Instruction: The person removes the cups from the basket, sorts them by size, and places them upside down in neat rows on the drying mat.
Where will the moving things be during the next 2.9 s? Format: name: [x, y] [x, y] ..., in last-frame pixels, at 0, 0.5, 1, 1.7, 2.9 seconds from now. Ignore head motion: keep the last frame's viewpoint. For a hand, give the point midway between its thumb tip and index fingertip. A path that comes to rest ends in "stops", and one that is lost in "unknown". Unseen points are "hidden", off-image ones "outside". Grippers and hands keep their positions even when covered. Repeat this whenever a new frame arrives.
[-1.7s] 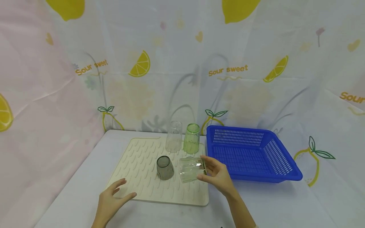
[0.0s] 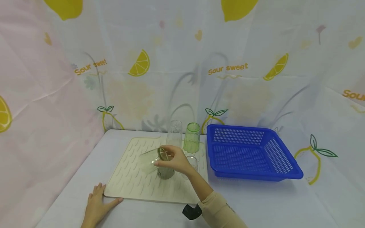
short pale green glass cup: [153, 160] [140, 159] [134, 159] stops
right hand: [154, 155] [138, 155] [129, 156] [128, 160] [134, 158]

